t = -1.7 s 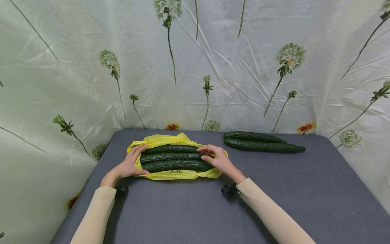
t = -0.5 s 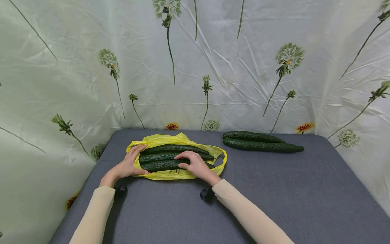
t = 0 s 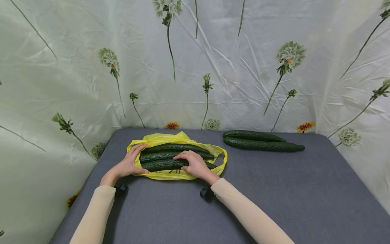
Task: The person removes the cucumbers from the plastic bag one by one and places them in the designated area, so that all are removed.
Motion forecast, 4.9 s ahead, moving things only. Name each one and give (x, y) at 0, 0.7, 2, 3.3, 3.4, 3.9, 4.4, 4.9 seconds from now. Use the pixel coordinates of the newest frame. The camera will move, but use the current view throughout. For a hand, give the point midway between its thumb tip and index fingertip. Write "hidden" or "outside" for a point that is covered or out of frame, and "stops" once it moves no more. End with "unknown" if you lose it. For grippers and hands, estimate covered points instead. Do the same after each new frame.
long dark green cucumber: (177, 164) (178, 164) (181, 157) (201, 155) (202, 155) (211, 154) (219, 154) (227, 154)
right hand: (175, 164) (176, 164) (179, 156) (201, 154) (202, 154) (210, 154) (219, 154) (227, 155)

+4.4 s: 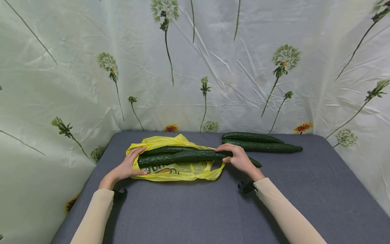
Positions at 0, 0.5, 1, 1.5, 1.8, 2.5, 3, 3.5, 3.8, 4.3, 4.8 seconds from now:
long dark green cucumber: (218, 156) (225, 155) (234, 156) (240, 156) (244, 157) (253, 157) (262, 157) (268, 156) (270, 156) stops
right hand: (217, 156) (226, 156) (233, 157) (240, 157) (243, 157) (252, 158) (261, 158) (267, 158) (269, 158) stops

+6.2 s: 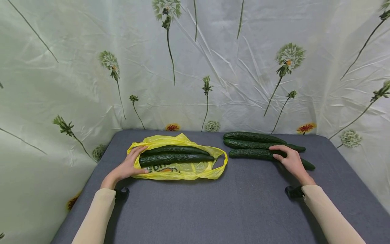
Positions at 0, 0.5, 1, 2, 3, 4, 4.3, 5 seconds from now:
right hand: (270, 152) (265, 151) (262, 152) (244, 153) (206, 151) (188, 156) (183, 156) (175, 157)

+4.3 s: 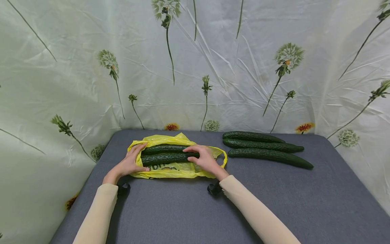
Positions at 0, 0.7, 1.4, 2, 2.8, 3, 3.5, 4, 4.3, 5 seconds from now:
long dark green cucumber: (175, 157) (175, 157) (176, 158) (176, 159) (179, 157) (180, 156) (186, 155) (193, 155) (198, 156) (209, 156)
right hand: (183, 155) (175, 157) (172, 160) (173, 159) (176, 156) (178, 156) (185, 156) (193, 156) (198, 157) (209, 158)

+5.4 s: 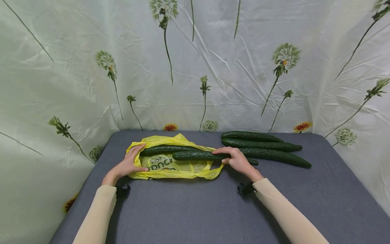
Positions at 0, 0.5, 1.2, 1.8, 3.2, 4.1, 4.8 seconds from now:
long dark green cucumber: (215, 157) (223, 157) (236, 157) (245, 158) (267, 163) (273, 163) (271, 162)
right hand: (215, 158) (224, 159) (236, 159) (244, 160) (266, 164) (272, 164) (273, 163)

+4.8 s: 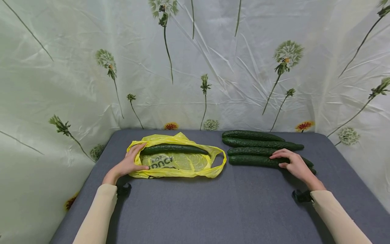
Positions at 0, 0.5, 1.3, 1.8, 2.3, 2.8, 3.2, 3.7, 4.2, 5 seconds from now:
right hand: (274, 162) (270, 161) (255, 159) (248, 160) (238, 159) (220, 155) (208, 155) (196, 156) (185, 155) (174, 152)

